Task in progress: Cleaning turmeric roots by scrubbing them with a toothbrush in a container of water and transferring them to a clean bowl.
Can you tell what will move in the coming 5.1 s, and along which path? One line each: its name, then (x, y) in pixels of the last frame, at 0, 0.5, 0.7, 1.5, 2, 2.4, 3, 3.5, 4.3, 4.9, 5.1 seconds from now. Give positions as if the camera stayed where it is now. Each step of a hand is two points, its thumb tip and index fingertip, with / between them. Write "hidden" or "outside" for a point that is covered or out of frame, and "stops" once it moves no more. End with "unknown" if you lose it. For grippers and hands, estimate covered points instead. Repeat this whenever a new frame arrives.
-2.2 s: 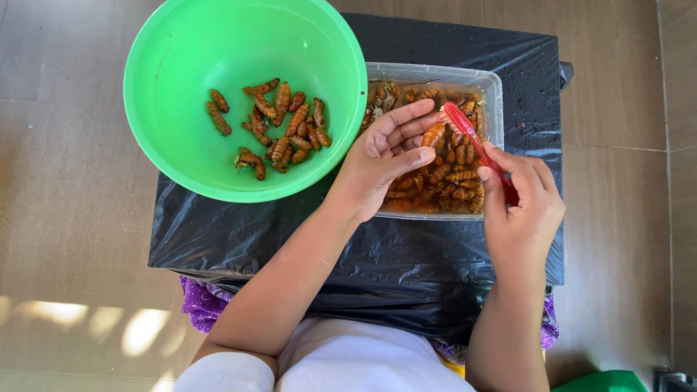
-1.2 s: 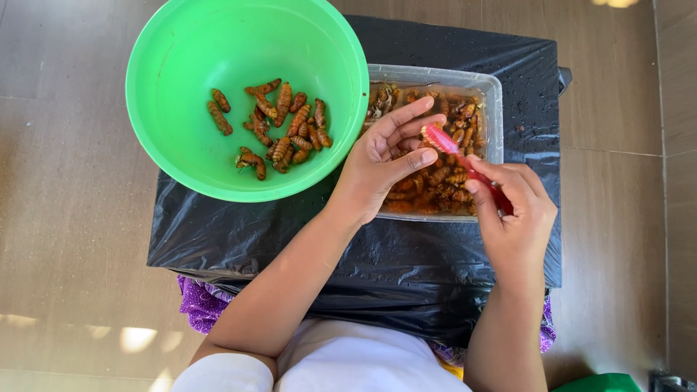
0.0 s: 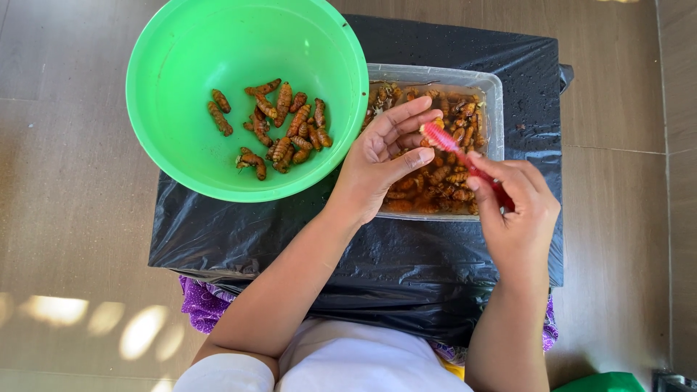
red toothbrush: (467, 162) (478, 152) (466, 157) (461, 171) (481, 160) (468, 153) (468, 146) (471, 156) (476, 149) (459, 160) (476, 148)
left hand: (437, 155)/(427, 100) (428, 144)/(425, 103) (423, 138)/(424, 108) (400, 166)/(416, 140) (431, 141)/(431, 111) (435, 145)/(432, 114) (435, 147)/(432, 117) (422, 137)/(431, 111) (435, 153)/(441, 122) (419, 134)/(435, 117) (419, 138)/(437, 120)
right hand: (473, 173)/(474, 156) (482, 165)/(486, 148) (472, 171)/(474, 154) (471, 184)/(466, 171) (490, 175)/(491, 154) (477, 170)/(477, 148) (477, 160)/(478, 140) (480, 169)/(479, 148) (484, 165)/(486, 145) (465, 172)/(466, 153) (483, 163)/(485, 143)

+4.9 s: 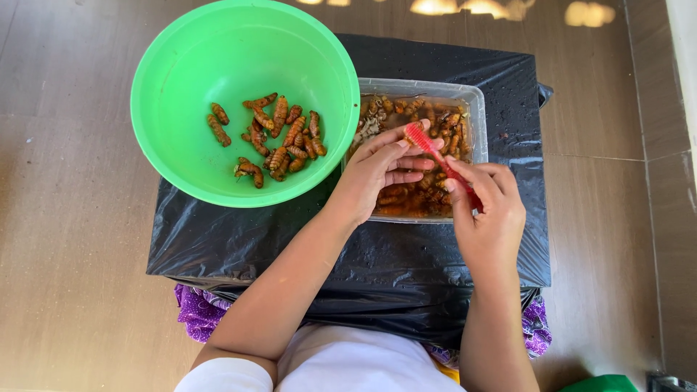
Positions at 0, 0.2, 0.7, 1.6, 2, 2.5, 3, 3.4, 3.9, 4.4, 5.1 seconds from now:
red toothbrush: (445, 166) (461, 153) (443, 163) (458, 157) (454, 161) (460, 158) (457, 159) (459, 159) (450, 165) (467, 155) (460, 158)
left hand: (407, 141)/(422, 125) (407, 145)/(424, 128) (410, 146)/(423, 131) (418, 150)/(414, 115) (421, 157)/(410, 105) (422, 155)/(417, 121) (423, 154)/(405, 101) (423, 156)/(401, 98) (421, 150)/(416, 117) (414, 137)/(417, 124) (398, 129)/(415, 124)
right hand: (451, 176)/(452, 158) (468, 167)/(469, 148) (453, 174)/(450, 156) (463, 167)/(464, 150) (462, 173)/(463, 156) (467, 171)/(467, 154) (464, 171)/(466, 153) (468, 171)/(468, 154) (456, 175)/(457, 158) (472, 169)/(475, 151) (467, 170)/(469, 152)

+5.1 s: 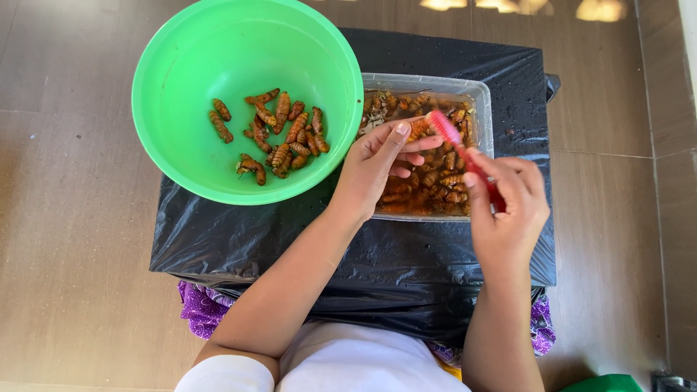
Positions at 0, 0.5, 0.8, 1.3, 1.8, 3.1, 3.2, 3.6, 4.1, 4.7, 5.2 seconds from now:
red toothbrush: (466, 157) (449, 163) (449, 165) (466, 186) (465, 174) (453, 170) (464, 164) (472, 162) (465, 170) (468, 165) (474, 166)
orange turmeric root: (418, 128) (411, 140) (410, 144) (425, 158) (413, 162) (417, 149) (423, 144) stops
left hand: (402, 127)/(420, 122) (401, 126)/(423, 120) (404, 131)/(426, 124) (423, 166)/(430, 154) (422, 175)/(422, 159) (417, 156)/(411, 147) (417, 155)/(411, 145) (424, 153)/(411, 146) (423, 153)/(407, 150) stops
right hand: (472, 169)/(475, 151) (455, 171)/(456, 153) (455, 174)/(456, 156) (470, 195)/(468, 186) (475, 191)/(471, 177) (459, 182)/(463, 165) (472, 179)/(475, 163) (478, 177)/(482, 160) (468, 182)/(473, 163) (473, 177)/(478, 159) (477, 176)/(481, 161)

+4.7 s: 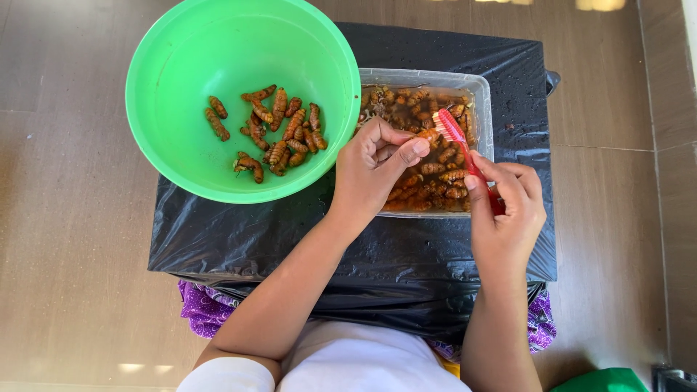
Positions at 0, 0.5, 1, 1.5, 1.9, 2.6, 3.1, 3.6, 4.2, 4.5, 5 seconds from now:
red toothbrush: (469, 159) (475, 160) (460, 165) (461, 165) (464, 161) (460, 164) (474, 161) (453, 167) (469, 158) (448, 169) (472, 161)
left hand: (422, 141)/(409, 145) (421, 142)/(408, 142) (419, 144)/(408, 135) (417, 147)/(411, 135) (414, 144)/(388, 89) (411, 145)/(386, 83) (408, 134)/(413, 106) (421, 144)/(410, 97) (412, 143)/(417, 113) (418, 142)/(420, 124) (415, 136)/(416, 125)
right hand: (474, 171)/(479, 153) (478, 170)/(482, 155) (465, 175)/(467, 158) (468, 175)/(471, 157) (473, 173)/(473, 156) (465, 174)/(468, 156) (476, 173)/(481, 154) (457, 177)/(461, 160) (473, 170)/(477, 152) (454, 178)/(457, 160) (475, 173)/(480, 157)

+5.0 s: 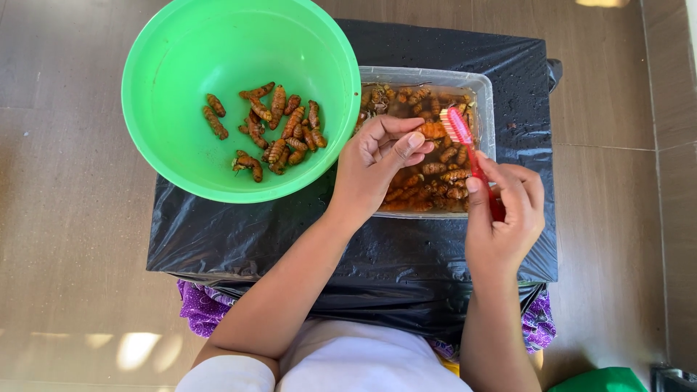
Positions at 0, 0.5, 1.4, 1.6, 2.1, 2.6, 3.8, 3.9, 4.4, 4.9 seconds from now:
red toothbrush: (474, 160) (471, 156) (471, 150) (468, 156) (468, 150) (469, 155) (457, 149) (461, 156) (459, 150) (448, 164)
orange turmeric root: (430, 131) (427, 130) (430, 131) (426, 129) (422, 134) (421, 133) (425, 138) (421, 134) (417, 133) (417, 141)
left hand: (416, 135)/(417, 124) (420, 137)/(419, 114) (419, 137)/(429, 122) (423, 141)/(425, 116) (421, 142)/(424, 119) (424, 144)/(421, 121) (423, 142)/(411, 100) (418, 137)/(405, 97) (408, 137)/(412, 99) (413, 133)/(421, 104)
right hand: (476, 173)/(481, 156) (472, 166)/(479, 149) (478, 165)/(481, 145) (474, 168)/(477, 150) (472, 164)/(477, 146) (473, 168)/(477, 149) (462, 160)/(465, 144) (466, 167)/(470, 149) (465, 161)/(468, 144) (453, 176)/(457, 158)

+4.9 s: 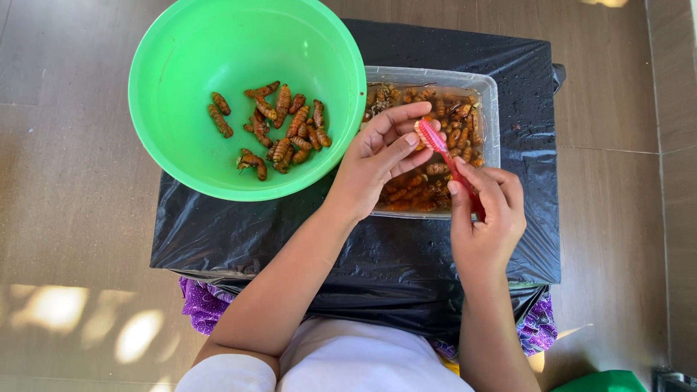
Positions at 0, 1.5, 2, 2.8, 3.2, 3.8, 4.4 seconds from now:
red toothbrush: (452, 166) (471, 165) (466, 165) (478, 151) (471, 157) (471, 152) (462, 174)
orange turmeric root: (421, 142) (419, 160) (420, 132) (431, 132) (422, 134) (427, 141) hidden
left hand: (417, 133)/(426, 105) (415, 170)/(425, 163) (416, 134)/(421, 120) (423, 134)/(427, 123) (420, 138)/(423, 115) (435, 149)/(426, 105) (398, 168)/(410, 159)
right hand: (457, 177)/(461, 160) (478, 182)/(480, 166) (475, 176)/(477, 159) (484, 162)/(487, 146) (477, 168)/(480, 151) (479, 165)/(480, 147) (470, 190)/(467, 177)

